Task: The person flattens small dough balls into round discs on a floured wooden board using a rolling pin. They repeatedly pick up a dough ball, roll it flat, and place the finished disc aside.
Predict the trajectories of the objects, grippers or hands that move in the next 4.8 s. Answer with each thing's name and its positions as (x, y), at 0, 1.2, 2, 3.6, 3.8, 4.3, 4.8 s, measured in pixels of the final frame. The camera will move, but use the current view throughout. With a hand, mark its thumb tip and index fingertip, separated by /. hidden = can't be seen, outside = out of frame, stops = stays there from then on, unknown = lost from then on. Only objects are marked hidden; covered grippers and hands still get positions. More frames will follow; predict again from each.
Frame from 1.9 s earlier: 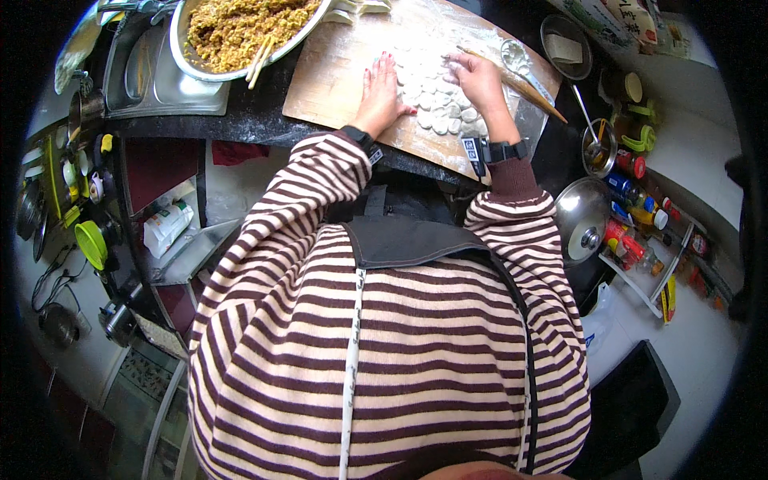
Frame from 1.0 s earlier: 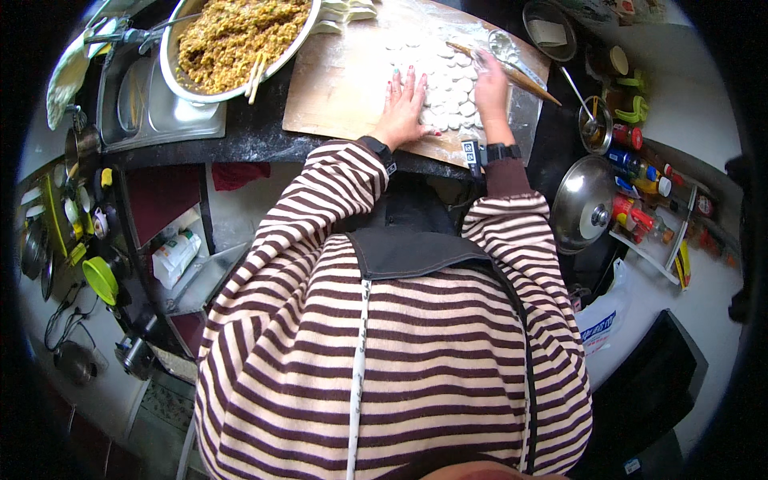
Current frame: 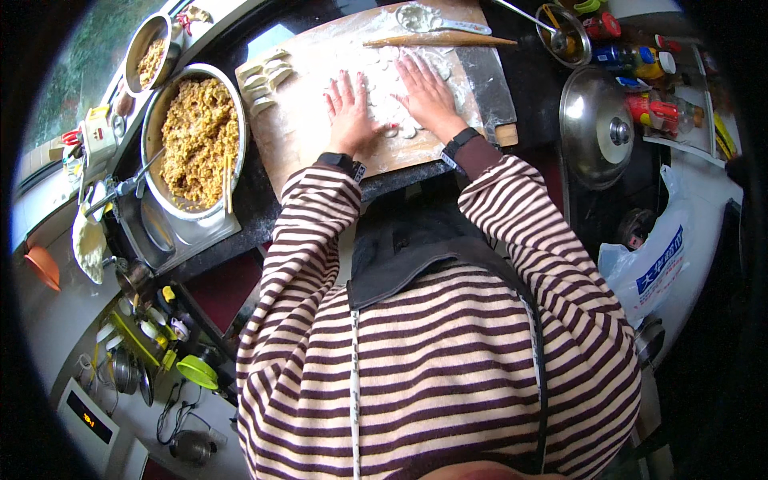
tapered wooden rolling pin: (440, 41) (440, 41) (440, 41) (402, 100) (395, 104) (379, 138) (381, 123)
left hand: (392, 123)/(358, 72) (372, 151)/(319, 121) (384, 131)/(356, 103) (371, 132)/(356, 125) (384, 147)/(366, 121) (346, 133)/(320, 114) (351, 129)/(323, 105)
right hand: (389, 91)/(397, 56) (353, 132)/(340, 105) (382, 124)/(372, 93) (445, 114)/(446, 102) (436, 121)/(439, 110) (412, 132)/(412, 110) (419, 129)/(432, 89)

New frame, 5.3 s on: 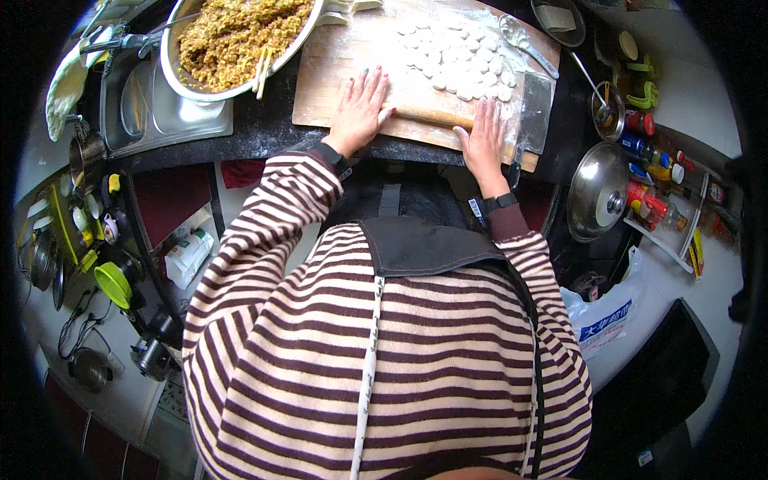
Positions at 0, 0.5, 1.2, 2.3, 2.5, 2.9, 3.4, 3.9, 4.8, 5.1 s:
tapered wooden rolling pin: (428, 116) (426, 100) (414, 112) (420, 122) (422, 120) (498, 86) (490, 88) (498, 89) (527, 84) (530, 77)
white dough piece: (410, 96) (410, 96) (410, 96) (410, 96) (410, 96) (412, 103) (406, 110) (336, 71) (330, 64) (330, 64)
left hand: (398, 92)/(387, 60) (396, 81)/(382, 51) (385, 95)/(371, 63) (383, 114)/(369, 80) (381, 108)/(364, 76) (418, 104)/(416, 87) (400, 91)/(393, 78) (327, 76)/(318, 68) (412, 105)/(413, 77) (411, 105)/(411, 82)
right hand: (457, 114)/(485, 88) (455, 109)/(487, 84) (443, 118)/(477, 91) (447, 132)/(470, 102) (455, 135)/(458, 114) (504, 136)/(512, 129) (493, 134)/(502, 128) (496, 135)/(505, 130) (528, 123)/(536, 115) (525, 90)/(537, 81)

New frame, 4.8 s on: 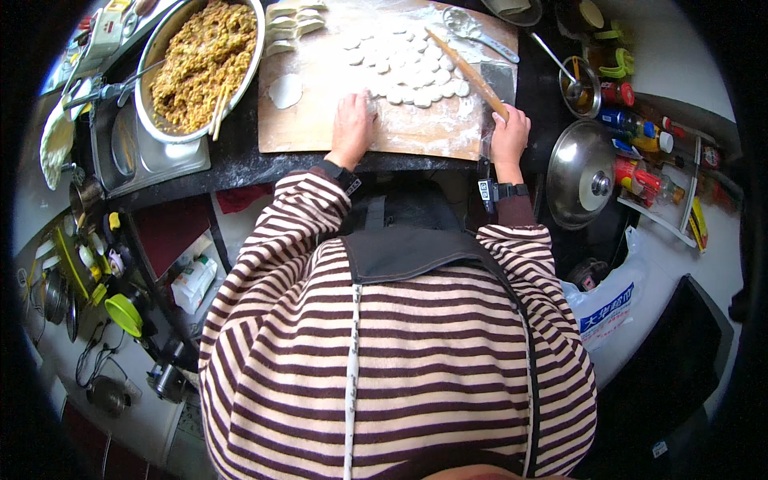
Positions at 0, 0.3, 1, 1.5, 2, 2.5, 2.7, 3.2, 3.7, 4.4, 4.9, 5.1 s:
tapered wooden rolling pin: (472, 76) (470, 67) (453, 78) (453, 78) (453, 78) (453, 78) (453, 78) (467, 78) (430, 100) (383, 108) (384, 128) (382, 115)
white dough piece: hidden (370, 104) (329, 115) (337, 108) (332, 108) (349, 109) (368, 108) stops
left hand: (373, 115)/(368, 88) (372, 116)/(367, 93) (334, 108)/(335, 102) (349, 104)/(344, 97) (335, 101)/(332, 96) (354, 106)/(351, 97) (367, 108)/(363, 95) (388, 134)/(381, 103) (355, 100)/(334, 72) (364, 88)/(355, 57) (360, 97)/(354, 67) (362, 88)/(351, 56)
right hand: (496, 114)/(504, 105) (486, 81)/(498, 69) (456, 34)/(451, 24) (421, 72)/(410, 67) (354, 123)/(354, 91) (377, 80)/(363, 72) (400, 72)/(391, 63) (483, 96)/(490, 76) (464, 123)/(459, 108) (421, 127)/(447, 98) (415, 137)/(438, 105) (421, 130)/(450, 101)

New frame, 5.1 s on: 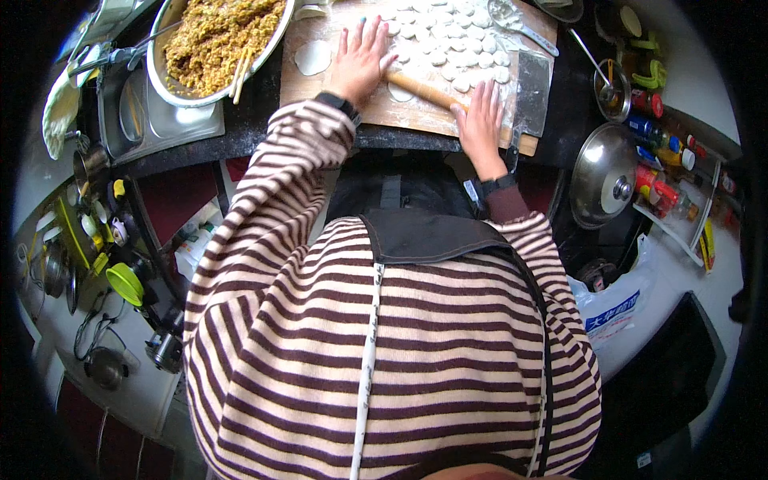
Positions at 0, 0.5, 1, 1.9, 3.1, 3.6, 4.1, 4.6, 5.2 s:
tapered wooden rolling pin: (422, 91) (421, 113) (405, 116) (406, 122) (421, 87) (411, 108) (411, 115) (386, 123) (388, 120)
white dough piece: (401, 92) (401, 92) (399, 94) (393, 90) (393, 90) (393, 90) (393, 90) (389, 96) (313, 56)
left hand: (394, 61)/(386, 28) (385, 103)/(382, 68) (380, 118)/(385, 103) (379, 122)/(385, 106) (387, 80)/(371, 41) (378, 101)/(368, 60) (364, 111)/(367, 84) (363, 122)/(367, 113) (357, 120)/(363, 110)
right hand: (451, 111)/(483, 85) (455, 128)/(469, 98) (415, 80)/(423, 74) (434, 96)/(439, 81) (448, 131)/(475, 96) (441, 154)/(463, 117) (439, 151)/(458, 119) (398, 78)/(407, 75) (410, 82)/(397, 65)

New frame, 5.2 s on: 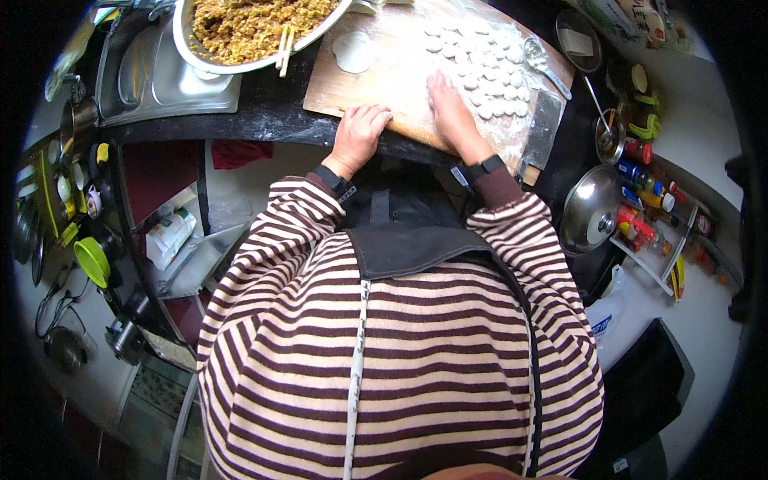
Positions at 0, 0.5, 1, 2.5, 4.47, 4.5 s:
tapered wooden rolling pin: (414, 131) (445, 110) (450, 108) (436, 119) (401, 131) (400, 132)
white dough piece: (432, 82) (429, 95) (425, 108) (425, 108) (359, 66) (356, 60)
left hand: (380, 125)/(389, 116) (411, 98)/(419, 73) (418, 99)/(415, 56) (405, 110)/(402, 69) (383, 132)/(394, 120) (382, 132)/(393, 119)
right hand: (435, 99)/(426, 79) (466, 149)/(488, 122) (462, 152)/(492, 126) (461, 151)/(487, 124) (379, 64)/(380, 50) (377, 59)/(377, 44)

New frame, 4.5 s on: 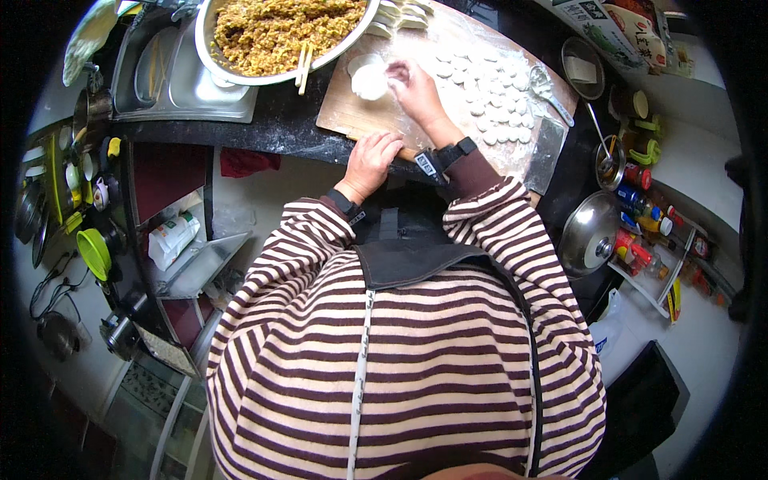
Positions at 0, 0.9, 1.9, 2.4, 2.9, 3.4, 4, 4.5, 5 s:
tapered wooden rolling pin: (408, 154) (456, 137) (454, 138) (452, 138) (455, 133) (442, 147) (450, 135) (442, 148) (432, 156)
white dough piece: hidden (491, 144) (491, 144) (491, 144) (491, 144) (491, 144) (491, 144) (491, 144) (473, 141)
left hand: (390, 153)/(401, 141) (424, 124)/(431, 103) (425, 132)/(426, 91) (426, 129)/(423, 87) (428, 123)/(427, 82) (427, 131)/(426, 87) (429, 125)/(427, 85) (410, 140)/(420, 109) (408, 150)/(415, 142)
right hand: (390, 81)/(390, 67) (481, 171)/(503, 150) (469, 171)/(502, 149) (468, 168)/(503, 145) (466, 163)/(504, 144) (460, 162)/(497, 142) (468, 152)/(506, 138) (463, 165)/(495, 149) (450, 130)/(459, 125)

